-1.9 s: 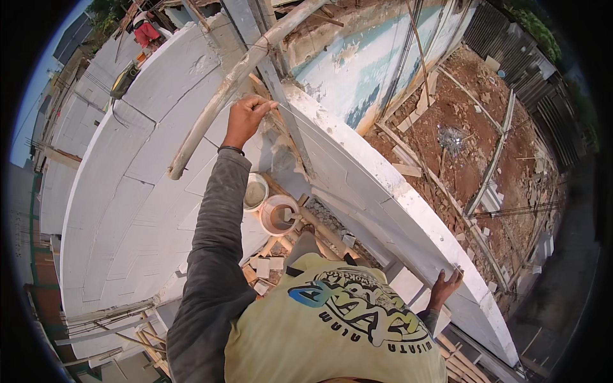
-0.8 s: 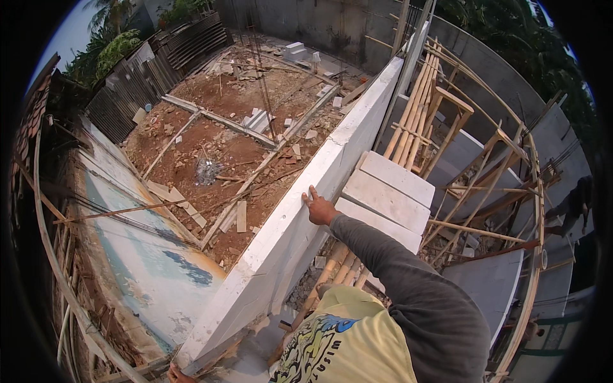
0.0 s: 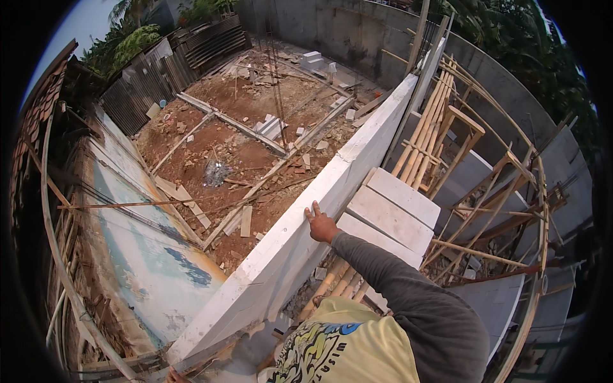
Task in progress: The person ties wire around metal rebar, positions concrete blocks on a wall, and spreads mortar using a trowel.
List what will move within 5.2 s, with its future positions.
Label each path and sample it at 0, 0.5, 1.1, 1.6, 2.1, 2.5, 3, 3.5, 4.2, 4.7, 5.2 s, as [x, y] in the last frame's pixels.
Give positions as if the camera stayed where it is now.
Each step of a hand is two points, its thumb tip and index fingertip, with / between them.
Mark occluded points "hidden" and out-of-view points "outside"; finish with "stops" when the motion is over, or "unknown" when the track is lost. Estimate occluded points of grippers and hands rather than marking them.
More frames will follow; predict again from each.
thin tie wire: hidden [167, 360] [161, 361] [165, 363] [179, 364] [163, 365] [147, 347] [165, 373] [150, 369] [158, 378] [159, 363]
left hand: [174, 370]/[174, 372] [161, 367]/[165, 369] [160, 366]/[164, 367] [185, 375]/[189, 375] [198, 367]/[202, 366] [153, 369]/[152, 364] [142, 345]/[143, 340] [168, 374]/[167, 373] [156, 375]/[155, 371] [156, 382]/[157, 380] outside
right hand: [316, 227]/[309, 209] [272, 287]/[279, 290] [183, 359]/[186, 356] [146, 352]/[150, 357] [153, 350]/[157, 353] [165, 363]/[169, 364] [152, 349]/[154, 353] [143, 354]/[144, 354] [150, 362]/[148, 361] [149, 365]/[154, 365] [160, 356]/[162, 353]

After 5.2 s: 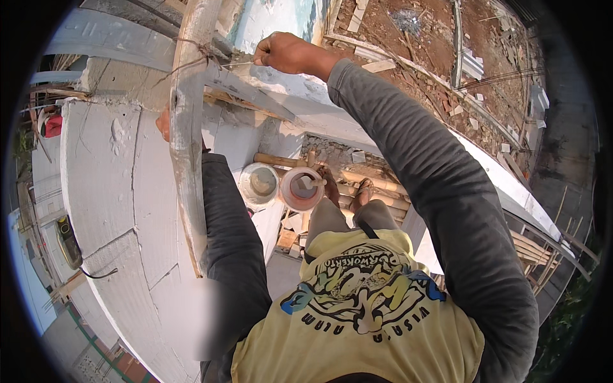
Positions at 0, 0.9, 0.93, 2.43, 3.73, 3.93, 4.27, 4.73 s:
thin tie wire: [235, 64] [316, 93] [314, 91] [226, 82] [338, 141] [353, 150] [306, 110] [288, 96]
left hand: [184, 100]/[175, 98] [204, 127]/[205, 128] [205, 127]/[206, 127] [208, 125]/[210, 126] [226, 111]/[230, 106] [222, 118]/[227, 112] [239, 115]/[241, 113] [250, 110]/[250, 107]
right hand: [258, 60]/[260, 59] [354, 105]/[349, 96] [358, 100]/[352, 92] [242, 66]/[245, 66] [421, 208]/[420, 205] [418, 184]/[416, 181] [389, 113]/[387, 102] [333, 87]/[336, 83]

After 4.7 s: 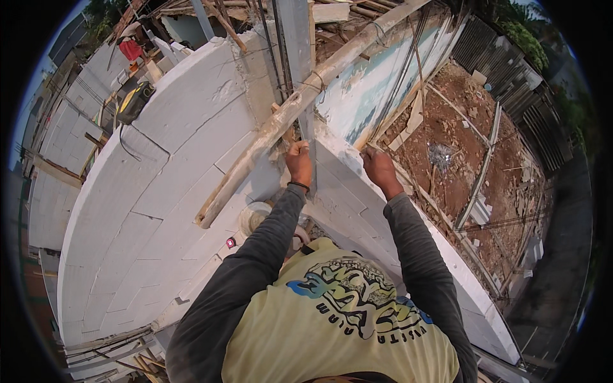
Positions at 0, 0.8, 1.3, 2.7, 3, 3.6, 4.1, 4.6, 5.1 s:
thin tie wire: [335, 148] [339, 149] [330, 146] [349, 135] [351, 139] [329, 117] [320, 102] [306, 96] [290, 89]
left hand: [307, 143]/[308, 142] [311, 144]/[314, 144] [318, 138]/[322, 137] [335, 121]/[339, 122] [335, 124]/[339, 126] [297, 129]/[299, 129] [300, 107]/[306, 110] [306, 101]/[309, 99] [299, 96]/[301, 93]
right hand: [365, 156]/[367, 156] [363, 151]/[366, 153] [341, 153]/[340, 145] [352, 145]/[348, 144] [355, 143]/[348, 144] [375, 107]/[367, 111] [341, 77]/[334, 78] [321, 71]/[315, 71] [289, 74]/[287, 79]

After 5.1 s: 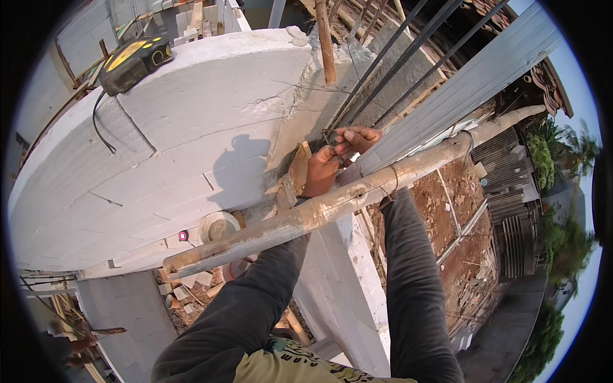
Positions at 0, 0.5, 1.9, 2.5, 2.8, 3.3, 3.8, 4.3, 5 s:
thin tie wire: [337, 146] [340, 150] [327, 131] [330, 135] [326, 146] [354, 202] [350, 191] [346, 179] [343, 177]
left hand: [340, 158]/[344, 155] [334, 151]/[338, 156] [324, 132]/[327, 135] [329, 140]/[330, 143] [318, 138]/[319, 143] [321, 140]/[323, 145] [317, 140]/[319, 144] [306, 150]/[307, 143] [297, 150]/[301, 141]
right hand: [349, 132]/[341, 133] [353, 137]/[350, 132] [342, 114]/[340, 113] [335, 112]/[330, 111] [361, 170]/[359, 171] [361, 218]/[358, 219] [358, 208]/[358, 211] [353, 199]/[352, 204] [351, 199]/[350, 203]

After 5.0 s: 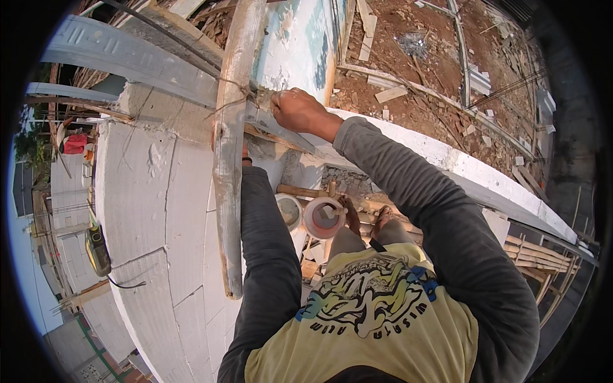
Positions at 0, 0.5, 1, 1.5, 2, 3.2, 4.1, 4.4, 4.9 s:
thin tie wire: [266, 97] [258, 97] [254, 97] [247, 98] [252, 139] [208, 108] [210, 111] [212, 106] [201, 93]
left hand: [226, 123]/[224, 115] [229, 125]/[230, 120] [214, 131]/[224, 125] [208, 131]/[215, 132] [192, 136]/[218, 131] [201, 105]/[200, 103] [195, 95]/[195, 93] [197, 92]/[198, 89] [199, 92]/[201, 89]
right hand: [278, 107]/[284, 109] [275, 105]/[280, 107] [274, 107]/[275, 107] [266, 107]/[266, 105] [268, 144]/[264, 139] [207, 112]/[217, 113] [259, 153]/[246, 131] [278, 155]/[275, 145] [206, 39]/[207, 41]

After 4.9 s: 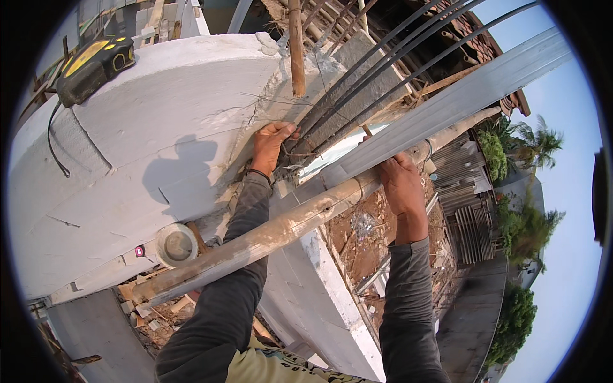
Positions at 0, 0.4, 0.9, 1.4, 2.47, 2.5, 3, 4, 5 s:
thin tie wire: [305, 140] [310, 132] [300, 138] [303, 135] [303, 123] [303, 123] [305, 124] [311, 138] [315, 135]
left hand: [291, 127]/[292, 127] [294, 127]/[296, 126] [293, 127]/[294, 126] [294, 127]/[295, 125] [296, 126]/[297, 127] [296, 126]/[297, 126] [299, 124]/[299, 127] [298, 126]/[301, 124] [305, 139]/[304, 135]
right hand: [383, 152]/[371, 144] [338, 134]/[328, 132] [319, 150]/[313, 146] [321, 148]/[317, 140] [314, 128]/[299, 113] [313, 128]/[298, 112] [316, 130]/[309, 121] [332, 153]/[327, 152] [324, 132]/[322, 139]

